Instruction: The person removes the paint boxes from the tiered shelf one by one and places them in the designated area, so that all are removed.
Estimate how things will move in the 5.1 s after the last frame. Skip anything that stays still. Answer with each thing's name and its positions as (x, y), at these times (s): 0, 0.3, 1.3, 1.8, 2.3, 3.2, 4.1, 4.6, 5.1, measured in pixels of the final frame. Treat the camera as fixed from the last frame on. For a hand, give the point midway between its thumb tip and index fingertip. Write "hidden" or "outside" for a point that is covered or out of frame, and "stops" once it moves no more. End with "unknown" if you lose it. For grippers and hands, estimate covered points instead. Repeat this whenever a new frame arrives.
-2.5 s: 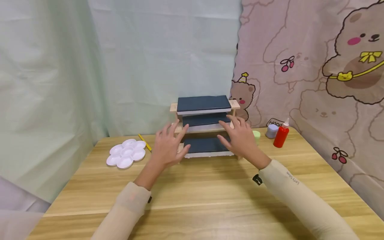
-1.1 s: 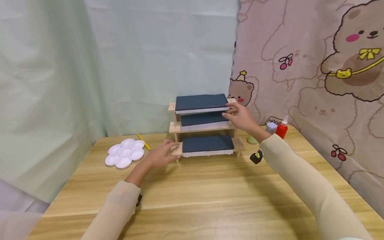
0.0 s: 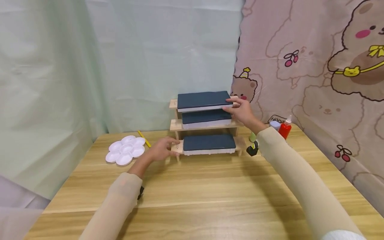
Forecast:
wide dark blue paint box: (205, 101) (205, 101) (207, 100) (209, 100) (212, 101) (213, 106) (219, 114) (223, 119) (227, 126)
right hand: (218, 104) (219, 104) (221, 102) (223, 103) (226, 104) (228, 108) (237, 117) (245, 123) (251, 131)

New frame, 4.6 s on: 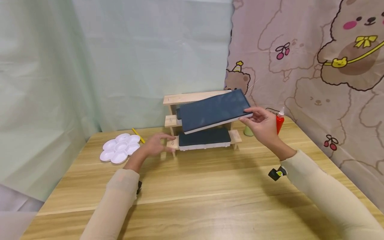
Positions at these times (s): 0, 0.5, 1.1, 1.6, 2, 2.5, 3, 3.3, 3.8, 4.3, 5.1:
wide dark blue paint box: (215, 111) (219, 117) (226, 127) (228, 136) (229, 146) (230, 153) (235, 158) (237, 158) (239, 158) (241, 157) (243, 158)
right hand: (237, 115) (243, 122) (250, 132) (253, 141) (254, 150) (255, 158) (260, 163) (260, 164) (262, 163) stops

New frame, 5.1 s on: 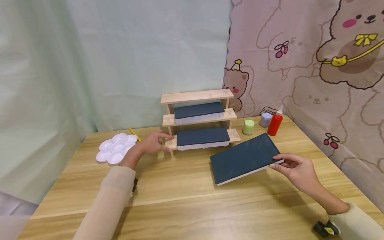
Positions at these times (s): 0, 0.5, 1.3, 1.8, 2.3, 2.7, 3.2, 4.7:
wide dark blue paint box: (246, 159) (248, 158) (251, 157) (255, 155) (255, 155) (256, 157) (256, 159) (255, 161)
right hand: (267, 163) (268, 162) (272, 159) (275, 156) (277, 157) (277, 159) (277, 163) (278, 165)

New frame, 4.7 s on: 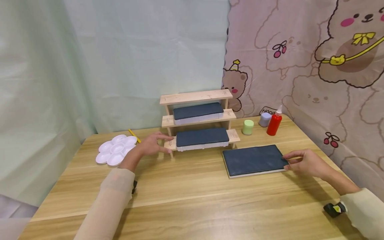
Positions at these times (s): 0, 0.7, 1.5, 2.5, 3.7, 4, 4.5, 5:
right hand: (278, 165) (266, 154) (254, 144) (240, 131) (218, 117) (212, 115) (210, 114) (208, 113)

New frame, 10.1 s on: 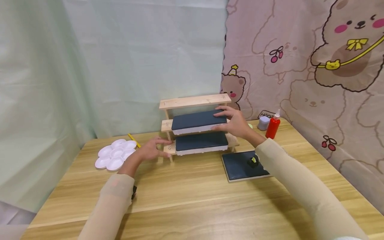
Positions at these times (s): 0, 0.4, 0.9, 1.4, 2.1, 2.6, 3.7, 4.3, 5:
narrow paint box with dark blue lid: (199, 122) (200, 123) (200, 126) (201, 130) (201, 137) (201, 143) (204, 156) (203, 163) (204, 167)
right hand: (206, 122) (207, 123) (209, 125) (211, 130) (212, 137) (211, 141) (214, 153) (212, 160) (210, 164)

